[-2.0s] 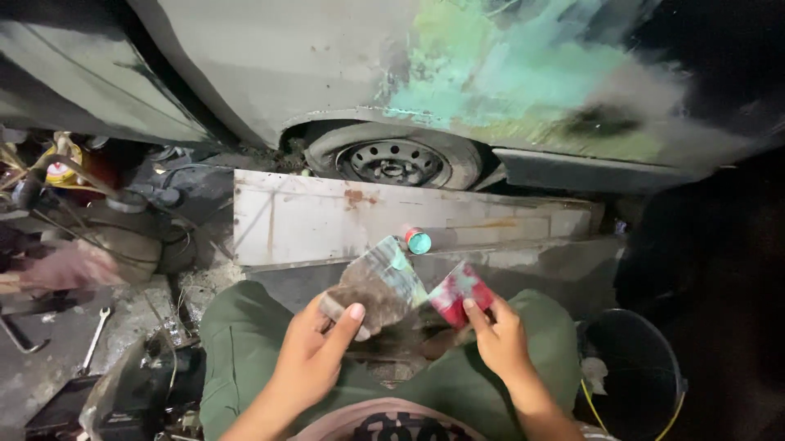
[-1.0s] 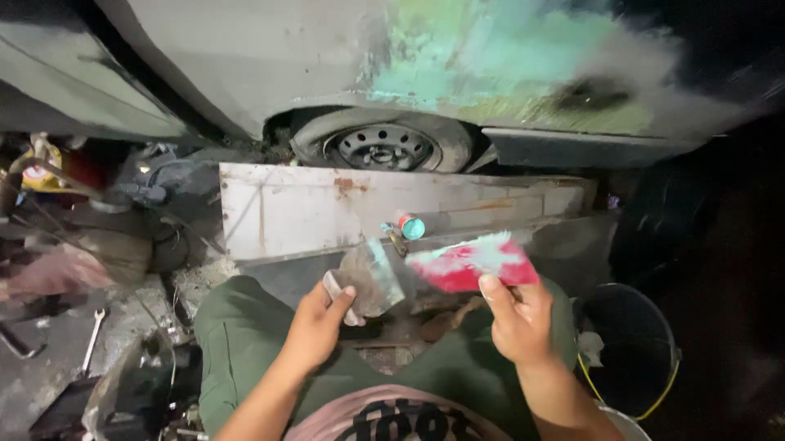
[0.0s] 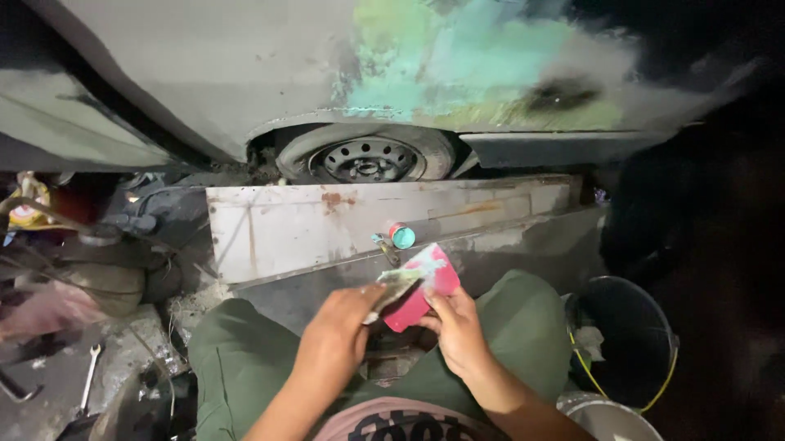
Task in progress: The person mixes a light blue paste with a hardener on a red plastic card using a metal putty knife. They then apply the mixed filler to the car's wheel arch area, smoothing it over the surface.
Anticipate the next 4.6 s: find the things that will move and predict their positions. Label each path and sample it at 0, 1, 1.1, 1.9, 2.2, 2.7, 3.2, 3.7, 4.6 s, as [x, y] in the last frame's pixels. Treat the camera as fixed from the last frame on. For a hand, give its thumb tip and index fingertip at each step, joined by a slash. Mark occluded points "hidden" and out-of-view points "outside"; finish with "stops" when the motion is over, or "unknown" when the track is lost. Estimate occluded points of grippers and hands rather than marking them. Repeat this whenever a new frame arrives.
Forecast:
metal putty knife: [394, 288] [373, 307] [377, 309] [367, 279] [382, 287] [381, 296] [350, 281] [348, 252] [336, 187]
red plastic card: [423, 287] [429, 296] [433, 300] [428, 292] [420, 286] [417, 280] [469, 225] [467, 163] [463, 153]
left hand: [355, 328]/[382, 289] [363, 309]/[375, 299] [366, 310]/[377, 300] [354, 309]/[356, 290] [366, 314]/[376, 297] [359, 328]/[377, 302] [334, 295]/[340, 292] [332, 262]/[335, 251] [324, 202]/[328, 201]
right hand: [427, 290]/[424, 283] [452, 310]/[420, 306] [459, 314]/[426, 310] [447, 298]/[447, 295] [433, 287]/[427, 280] [428, 279]/[424, 272] [480, 232]/[478, 219] [468, 162]/[464, 168] [465, 149]/[466, 153]

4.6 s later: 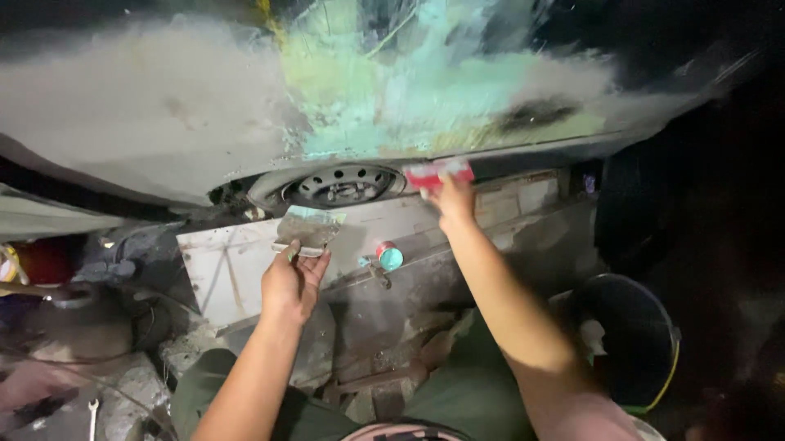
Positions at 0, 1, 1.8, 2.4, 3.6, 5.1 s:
metal putty knife: [308, 229] [309, 279] [301, 308] [294, 320] [303, 320] [339, 332]
red plastic card: [439, 174] [449, 150] [456, 133] [453, 165] [536, 49] [395, 339]
left hand: [296, 248]/[301, 245] [298, 292]/[295, 297] [288, 323]/[291, 322] [281, 335]/[281, 336] [290, 333]/[297, 328] [324, 345]/[322, 329]
right hand: [441, 170]/[442, 172] [446, 140]/[442, 142] [441, 146]/[444, 144] [454, 171]/[472, 145] [545, 63]/[556, 42] [409, 337]/[394, 327]

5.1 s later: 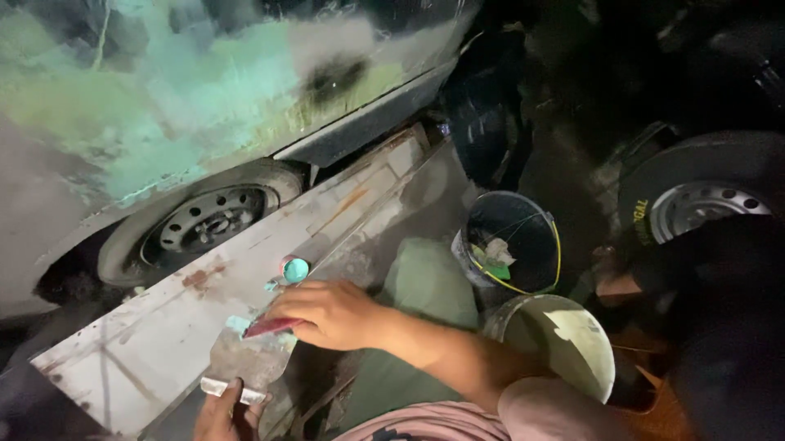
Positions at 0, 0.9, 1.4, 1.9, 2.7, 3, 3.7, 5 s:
metal putty knife: [249, 358] [210, 367] [245, 361] [237, 370] [181, 406] [179, 416] [231, 416] [170, 389]
red plastic card: [272, 326] [297, 303] [279, 301] [266, 344] [294, 311] [287, 324] [263, 306] [278, 302]
left hand: [234, 377]/[231, 364] [202, 394]/[190, 385] [230, 393]/[234, 366] [224, 401]/[232, 373] outside/[171, 420] outside/[168, 424] [234, 440]/[225, 403] [161, 440]/[168, 392]
right hand: [287, 318]/[266, 315] [308, 312]/[294, 298] [298, 306]/[292, 290] [290, 335]/[252, 349] [313, 305]/[305, 298] [305, 317]/[296, 305] [280, 298]/[272, 286] [297, 297]/[290, 291]

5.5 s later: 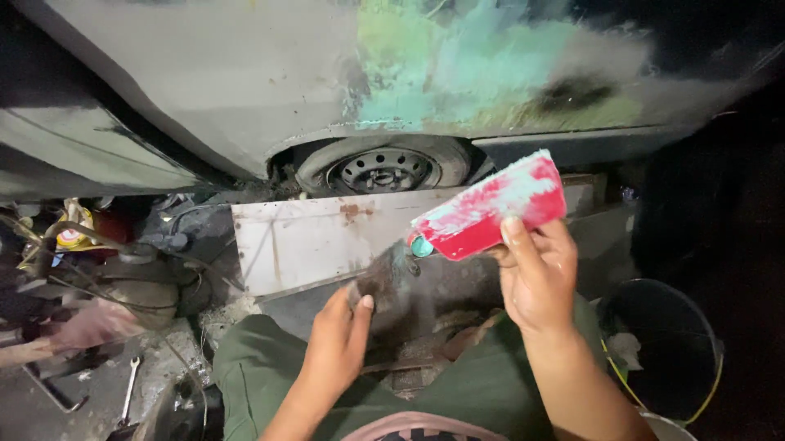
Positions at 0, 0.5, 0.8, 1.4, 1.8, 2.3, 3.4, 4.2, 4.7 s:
metal putty knife: [388, 284] [381, 308] [397, 315] [404, 279] [376, 278] [383, 300] [372, 274] [372, 271] [343, 252]
red plastic card: [491, 206] [441, 302] [461, 286] [444, 278] [490, 255] [443, 297] [456, 250] [431, 267] [432, 251]
left hand: [367, 301]/[368, 310] [362, 322]/[375, 297] [370, 340]/[373, 351] [372, 330]/[389, 288] [362, 307]/[363, 282] [365, 315]/[374, 307] [356, 303]/[365, 279] [358, 292]/[365, 296] [328, 279]/[332, 259]
right hand: [511, 224]/[514, 205] [474, 315]/[437, 309] [471, 295]/[449, 273] [455, 280]/[451, 273] [503, 271]/[505, 259] [461, 302]/[438, 292] [471, 257]/[468, 252] [445, 274]/[429, 264] [445, 259]/[451, 249]

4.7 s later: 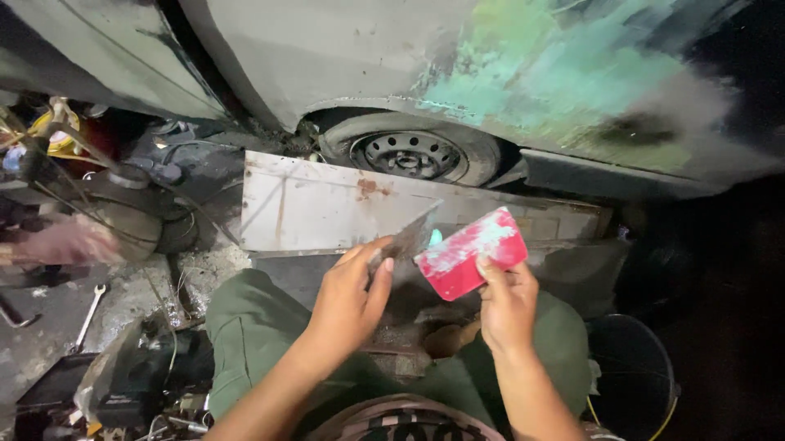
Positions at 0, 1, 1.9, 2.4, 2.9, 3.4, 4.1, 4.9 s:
metal putty knife: [408, 238] [407, 212] [377, 266] [375, 262] [361, 260] [387, 283] [378, 286] [360, 264]
red plastic card: [472, 254] [473, 225] [420, 263] [436, 241] [439, 248] [435, 272] [435, 279] [426, 280]
left hand: [388, 262]/[394, 242] [380, 224]/[388, 213] [366, 276]/[378, 264] [346, 274]/[353, 284] [364, 274]/[355, 261] [369, 283]/[374, 277] [362, 286]/[365, 282] [340, 283]/[337, 298]
right hand: [485, 264]/[492, 256] [488, 236]/[470, 224] [458, 262]/[420, 262] [452, 249]/[434, 235] [443, 253]/[441, 241] [440, 273]/[423, 270] [457, 291]/[429, 285] [439, 301]/[422, 287]

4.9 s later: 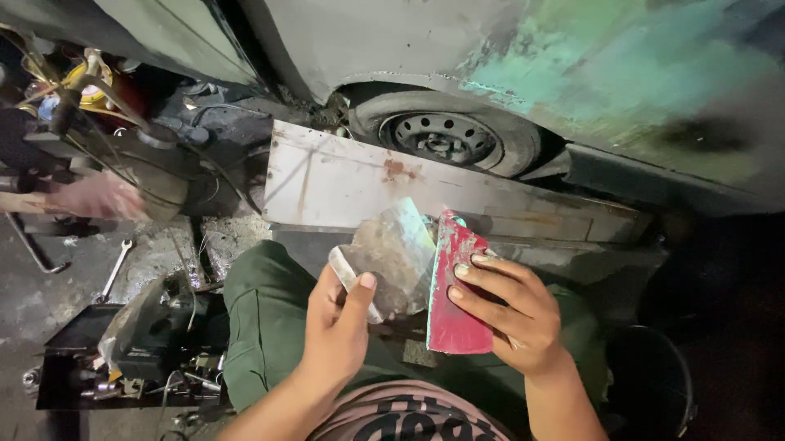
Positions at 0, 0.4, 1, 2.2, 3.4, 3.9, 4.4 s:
metal putty knife: [389, 258] [355, 235] [426, 256] [395, 246] [400, 273] [415, 269] [439, 248]
red plastic card: [460, 285] [466, 276] [476, 248] [465, 248] [456, 264] [476, 259] [479, 257]
left hand: [366, 277]/[361, 291] [325, 266]/[326, 280] [391, 280]/[414, 261] [371, 270]/[379, 251] [385, 275]/[402, 262] [386, 291]/[376, 313] [407, 279]/[425, 257]
right hand: [472, 310]/[455, 293] [463, 281]/[455, 272] [486, 253]/[485, 249] [480, 255]/[481, 248] [466, 284]/[448, 270] [483, 269]/[479, 256] [490, 260]/[491, 258]

